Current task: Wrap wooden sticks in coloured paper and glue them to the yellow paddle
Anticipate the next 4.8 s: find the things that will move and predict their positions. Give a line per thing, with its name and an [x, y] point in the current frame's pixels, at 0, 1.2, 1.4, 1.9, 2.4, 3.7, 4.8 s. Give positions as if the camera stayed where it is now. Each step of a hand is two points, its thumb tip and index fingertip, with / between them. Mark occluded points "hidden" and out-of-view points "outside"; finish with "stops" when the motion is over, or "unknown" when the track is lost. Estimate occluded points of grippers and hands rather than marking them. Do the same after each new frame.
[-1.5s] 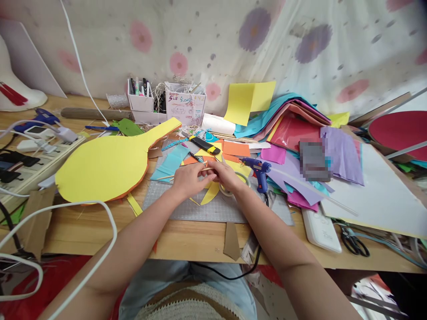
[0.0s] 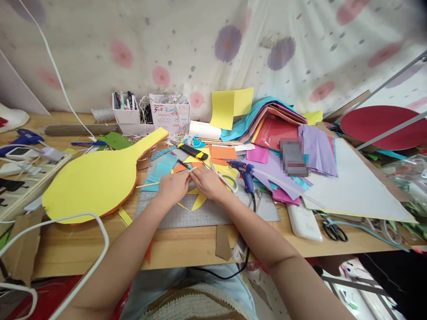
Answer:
white-handled scissors: [225, 181] [225, 181] [225, 181] [225, 181] [214, 180] [192, 178] [193, 176]
bunch of short wooden sticks: [167, 180] [191, 172] [190, 173] [182, 175] [179, 167] [180, 166] [185, 167]
left hand: [190, 177]/[187, 179] [197, 177]/[194, 183] [197, 177]/[194, 182] [183, 174]/[181, 176] [177, 169]/[175, 174] [178, 169]/[181, 169] [183, 171]/[186, 171]
right hand: [192, 174]/[194, 180] [196, 169]/[199, 183] [197, 170]/[197, 184] [196, 167]/[194, 170] [222, 187]/[228, 181] [190, 187]/[196, 174] [191, 180]/[195, 177]

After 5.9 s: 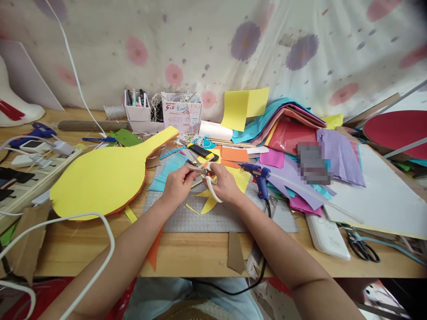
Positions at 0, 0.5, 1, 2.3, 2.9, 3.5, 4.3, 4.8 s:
left hand: [195, 173]/[198, 173] [196, 173]/[197, 173] [194, 174]/[197, 179] [193, 173]/[192, 182] [196, 173]/[199, 176] [200, 173]/[200, 183] [195, 174]/[197, 180] [197, 174]/[200, 176]

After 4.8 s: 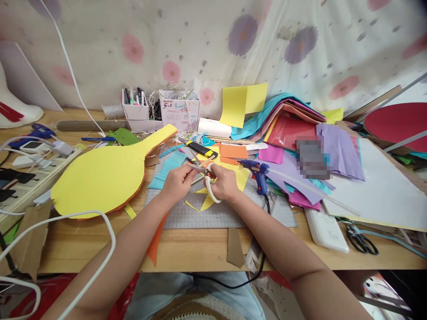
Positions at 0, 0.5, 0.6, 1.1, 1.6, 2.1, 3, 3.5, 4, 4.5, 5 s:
white-handled scissors: [207, 177] [208, 176] [211, 177] [214, 191] [214, 191] [214, 191] [214, 191] [214, 191] [213, 185] [221, 170] [211, 178]
bunch of short wooden sticks: [195, 173] [176, 151] [181, 156] [180, 179] [181, 177] [196, 182] [197, 176] [195, 179] [189, 166] [188, 170] [195, 174]
left hand: [195, 171]/[199, 173] [175, 156]/[179, 160] [178, 159]/[179, 162] [196, 174]/[194, 177] [201, 174]/[197, 180] [209, 181]/[201, 188] [207, 176]/[197, 175] [199, 176]/[198, 180] [190, 167]/[188, 167] [185, 163]/[181, 175] [192, 168]/[198, 167]
right hand: [206, 178]/[209, 176] [204, 179]/[210, 172] [209, 179]/[217, 171] [212, 166]/[211, 165] [201, 167]/[208, 177] [203, 172]/[202, 187] [207, 168]/[208, 179] [215, 168]/[215, 175] [214, 191]/[221, 179] [223, 181]/[223, 176] [205, 189]/[211, 173]

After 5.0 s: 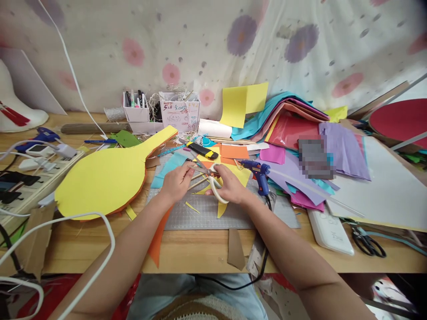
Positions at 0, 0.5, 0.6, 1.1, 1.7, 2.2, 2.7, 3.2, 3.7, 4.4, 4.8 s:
white-handled scissors: [211, 179] [209, 178] [209, 179] [208, 179] [211, 177] [210, 180] [209, 180] [210, 179] [215, 166] [230, 174] [228, 175]
bunch of short wooden sticks: [195, 175] [195, 178] [195, 178] [195, 178] [195, 175] [194, 178] [194, 179] [195, 180] [196, 178] [205, 173] [183, 167]
left hand: [192, 169]/[198, 168] [193, 171]/[199, 172] [194, 171]/[200, 171] [193, 171]/[197, 173] [194, 169]/[199, 172] [195, 170]/[201, 173] [194, 169]/[200, 173] [197, 172]/[202, 176] [195, 170]/[197, 177] [203, 183]/[198, 175] [196, 159]/[195, 162]
right hand: [205, 190]/[211, 174] [205, 191]/[212, 179] [205, 191]/[212, 181] [202, 187]/[213, 182] [205, 185]/[212, 180] [204, 187]/[214, 183] [204, 184]/[214, 183] [204, 184]/[213, 180] [214, 173]/[222, 175] [229, 178]/[236, 176] [228, 177]/[234, 176]

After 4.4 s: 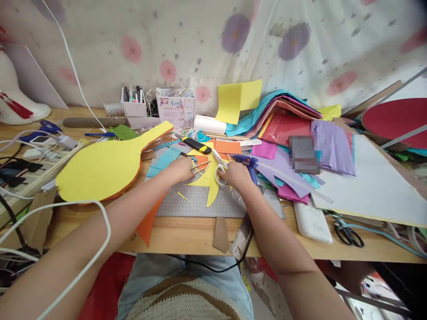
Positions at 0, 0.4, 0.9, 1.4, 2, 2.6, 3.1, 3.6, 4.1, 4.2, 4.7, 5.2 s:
white-handled scissors: [221, 167] [219, 169] [219, 173] [214, 176] stops
bunch of short wooden sticks: [197, 166] [176, 159] [181, 153] [177, 152] [169, 164] [169, 163] [175, 166] [180, 158] [184, 160] [184, 160] [173, 152] [161, 150]
long wooden stick: hidden hidden hidden hidden hidden hidden [188, 159] [184, 148] [187, 149] [188, 148] [192, 159] [197, 150]
left hand: [195, 175]/[191, 168] [188, 152]/[187, 154] [185, 152]/[186, 153] [180, 154]/[177, 163] [171, 154]/[173, 164] [172, 155]/[173, 162] [181, 164]/[183, 167] [184, 163]/[190, 159] [190, 168]/[192, 169] [190, 168]/[192, 168] [183, 162]/[185, 156] [167, 149]/[171, 159]
right hand: [220, 171]/[228, 170] [219, 171]/[226, 170] [218, 175]/[228, 173] [208, 158]/[212, 163] [216, 136]/[216, 135] [217, 128]/[214, 126] [187, 151]/[193, 151] [182, 156]/[185, 148] [182, 160]/[184, 154] [182, 159]/[184, 155] [188, 153]/[195, 149] [190, 147]/[195, 148]

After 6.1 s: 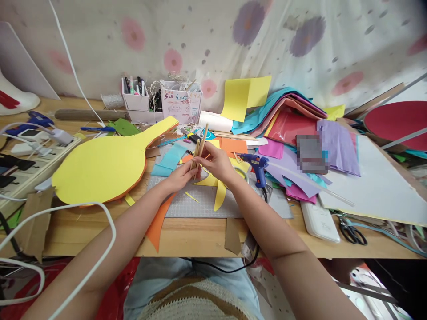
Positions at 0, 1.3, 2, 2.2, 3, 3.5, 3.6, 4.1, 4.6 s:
bunch of short wooden sticks: [196, 156] [199, 155] [200, 157] [201, 156] [186, 169] [184, 174] [184, 174] [184, 158] [185, 157]
long wooden stick: [202, 147] [206, 144] [207, 148] [209, 148] [196, 163] [195, 165] [195, 165] [193, 174] [196, 162]
left hand: [200, 169]/[199, 172] [202, 171]/[207, 172] [204, 169]/[207, 169] [204, 168]/[207, 171] [192, 178]/[188, 182] [192, 182]/[185, 185] [192, 182]/[185, 185] [181, 164]/[178, 168] [198, 163]/[196, 167]
right hand: [193, 159]/[197, 156] [195, 159]/[193, 155] [195, 157]/[191, 158] [196, 156]/[192, 157] [203, 153]/[201, 147] [203, 155]/[208, 152] [203, 156]/[208, 153] [207, 157]/[210, 153] [200, 159]/[206, 154]

